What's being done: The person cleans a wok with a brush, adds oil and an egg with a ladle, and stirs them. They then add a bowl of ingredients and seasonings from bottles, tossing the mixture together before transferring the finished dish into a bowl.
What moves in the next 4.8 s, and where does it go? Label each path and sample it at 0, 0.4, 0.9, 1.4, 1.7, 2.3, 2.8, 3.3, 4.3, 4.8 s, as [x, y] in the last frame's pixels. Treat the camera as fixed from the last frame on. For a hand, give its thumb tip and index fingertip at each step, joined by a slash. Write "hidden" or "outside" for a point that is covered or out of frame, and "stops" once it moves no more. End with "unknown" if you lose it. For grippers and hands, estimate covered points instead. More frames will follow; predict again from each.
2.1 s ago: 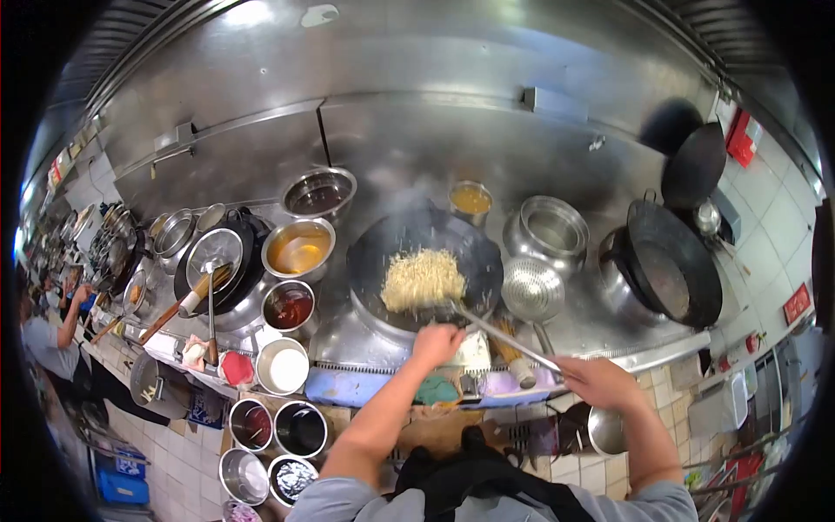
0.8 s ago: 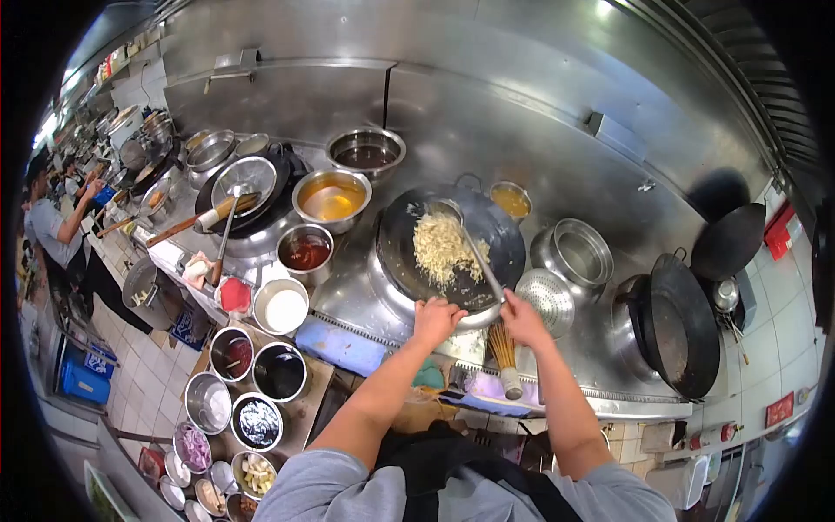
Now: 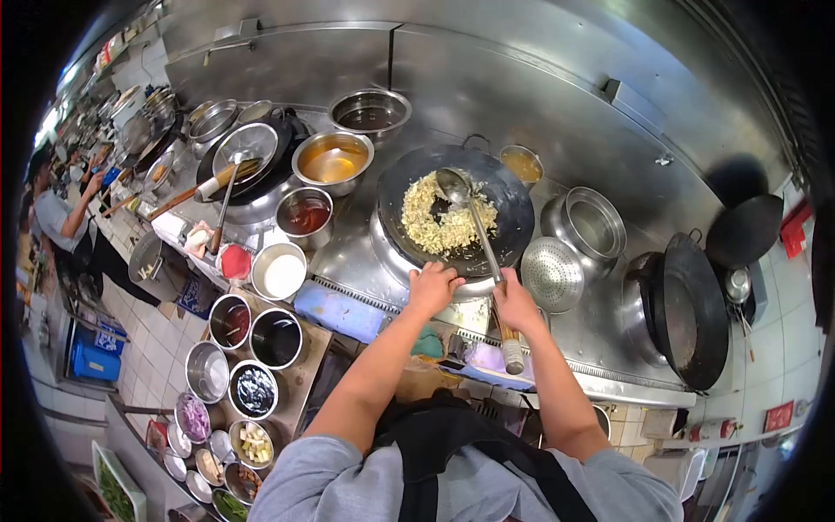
black wok: [455, 211] [461, 214] [461, 214] [461, 214] [459, 213] [443, 264] [449, 226] [452, 217] [454, 212] [456, 210]
long metal ladle with wooden grip: [479, 228] [496, 236] [473, 268] [466, 239] [499, 242] [542, 356] [495, 273] [480, 256] [481, 231] [464, 261]
egg fried rice: [444, 217] [448, 218] [466, 214] [458, 216] [454, 227] [445, 250] [449, 216] [446, 209] [443, 210] [451, 205]
left hand: [463, 283]/[453, 281] [461, 281]/[452, 280] [460, 281]/[449, 278] [456, 280]/[447, 279] [458, 281]/[448, 282] [477, 324]/[466, 323] [476, 301]/[462, 302] [469, 313]/[458, 315] [456, 280]/[450, 278] [456, 280]/[449, 278]
right hand: [498, 286]/[501, 271] [513, 298]/[515, 285] [510, 312]/[506, 302] [484, 296]/[489, 273] [514, 309]/[515, 280] [607, 435]/[600, 399] [527, 349]/[530, 315] [522, 334]/[521, 313] [505, 289]/[507, 269] [496, 313]/[495, 302]

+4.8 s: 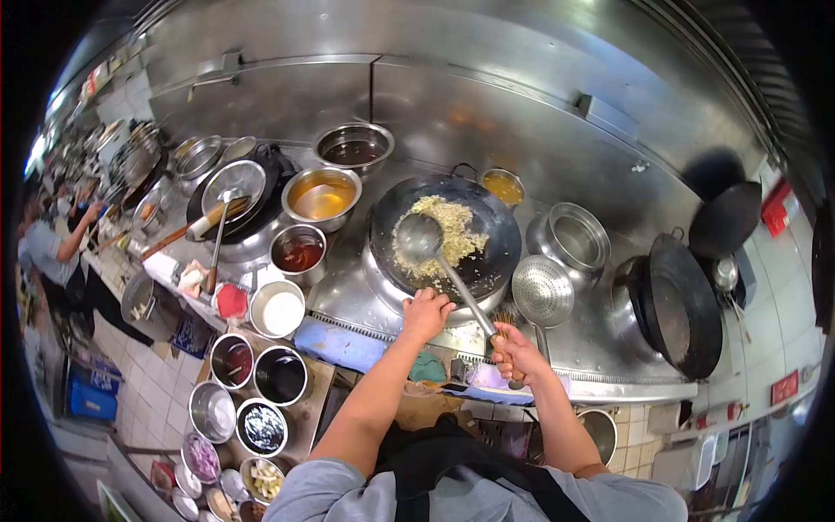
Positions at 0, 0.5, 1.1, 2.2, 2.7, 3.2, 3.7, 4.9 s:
black wok: [445, 239] [445, 239] [449, 245] [446, 260] [448, 244] stops
long metal ladle with wooden grip: [459, 287] [498, 261] [497, 270] [497, 291] [488, 287] [504, 290] [470, 254] [499, 305]
green cloth: [427, 368] [427, 368] [427, 368] [427, 368] [427, 368] [427, 368] [427, 368] [421, 300]
egg fried rice: [442, 235] [445, 242] [450, 260] [445, 245] [444, 242] [436, 239] [433, 244] [452, 239]
left hand: [452, 306]/[445, 304] [449, 306]/[444, 304] [447, 305]/[443, 306] [476, 333]/[467, 335] [473, 329]/[462, 333] [455, 305]/[449, 305] [453, 306]/[449, 301] [429, 286]/[429, 293]
right hand: [494, 334]/[492, 323] [510, 312]/[514, 298] [517, 320]/[518, 298] [536, 355]/[533, 327] [533, 350]/[528, 333] [548, 343]/[546, 323] [499, 309]/[501, 284] [562, 346]/[546, 325]

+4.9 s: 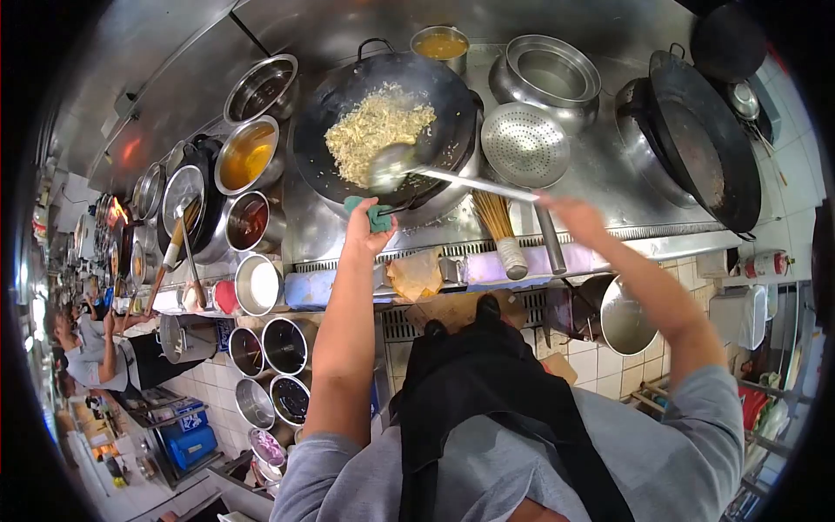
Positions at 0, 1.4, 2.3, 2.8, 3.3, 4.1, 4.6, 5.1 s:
black wok: [384, 132] [366, 178] [368, 150] [366, 139] stops
long metal ladle with wooden grip: [467, 183] [459, 271] [390, 187] [434, 181] [382, 140] [380, 151] [429, 119] [436, 179]
green cloth: [370, 214] [376, 260] [388, 246] [372, 210] [372, 209] [370, 211] [365, 213] [360, 216]
egg fried rice: [374, 133] [342, 220] [343, 152] [344, 148] [335, 143] [347, 141] [359, 132] [361, 146]
left hand: [373, 196]/[379, 202] [389, 238]/[397, 242] [408, 231]/[414, 236] [390, 195]/[396, 201] [387, 195]/[392, 200] [382, 193]/[386, 197] [376, 196]/[381, 200] [372, 199]/[376, 203]
right hand: [562, 212]/[534, 191] [570, 359]/[549, 313] [464, 259]/[450, 224] [501, 249]/[497, 216] [436, 200]/[431, 169] [414, 185]/[412, 181] [461, 184]/[467, 168] [484, 234]/[479, 200]

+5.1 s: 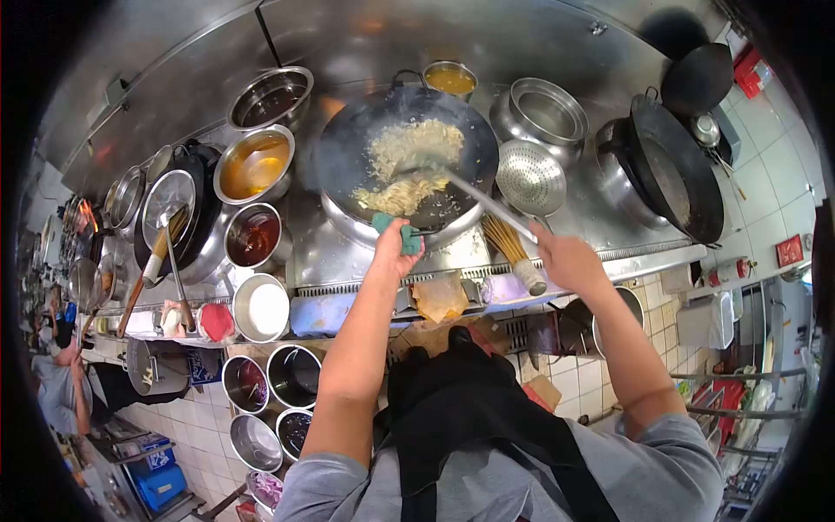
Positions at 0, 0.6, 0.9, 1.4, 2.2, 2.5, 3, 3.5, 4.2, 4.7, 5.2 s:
black wok: [407, 163] [409, 167] [407, 166] [412, 197] [412, 198] [409, 184] [424, 176] [410, 198] [395, 194] [411, 194] [594, 383]
long metal ladle with wooden grip: [483, 201] [540, 236] [492, 224] [532, 283] [531, 277] [471, 200] [472, 227] [454, 245] [451, 283] [449, 315] [569, 495]
green cloth: [399, 234] [420, 253] [421, 248] [418, 294] [426, 279] [423, 283] [443, 281] [423, 282] [390, 297] [390, 286] [490, 435]
egg fried rice: [411, 163] [413, 165] [403, 201] [404, 183] [405, 203] [400, 147] [422, 164] [406, 176] [412, 206] [418, 221] [590, 395]
left hand: [406, 218]/[408, 224] [425, 247]/[429, 250] [426, 242]/[430, 246] [427, 265]/[434, 268] [431, 256]/[439, 260] [432, 259]/[439, 260] [447, 270]/[449, 269] [429, 256]/[435, 260] [401, 281]/[404, 283] [403, 275]/[403, 278] [499, 434]/[497, 437]
right hand: [527, 251]/[521, 222] [622, 336]/[614, 290] [571, 280]/[556, 247] [620, 337]/[605, 295] [619, 335]/[602, 296] [528, 268]/[521, 235] [495, 292]/[499, 281] [513, 270]/[479, 271] [502, 315]/[477, 313] [451, 355]/[453, 360] outside/[538, 520]

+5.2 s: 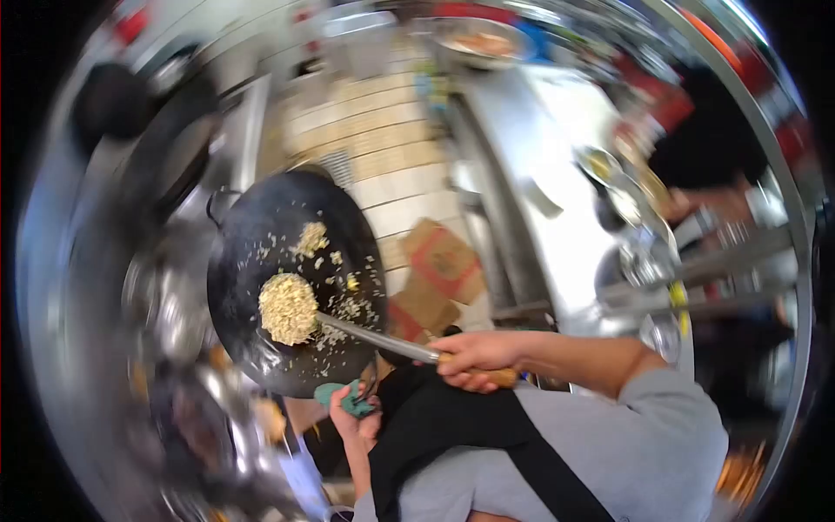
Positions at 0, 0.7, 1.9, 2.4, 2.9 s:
black wok: [298, 283] [432, 237] [418, 248] [416, 256] [415, 297]
long metal ladle with wooden grip: [382, 342] [597, 252] [483, 292] [429, 286] [526, 311]
green cloth: [343, 398] [382, 315] [403, 294] [390, 334] [382, 337]
egg fried rice: [288, 308] [578, 165] [563, 184] stops
left hand: [343, 388]/[352, 386] [394, 307]/[399, 310] [409, 284]/[409, 289] [400, 326]/[398, 324] [394, 329]/[395, 335]
right hand: [437, 376]/[425, 372] [582, 313]/[579, 297] [487, 377]/[498, 369] [442, 323]/[440, 323] [531, 365]/[525, 362]

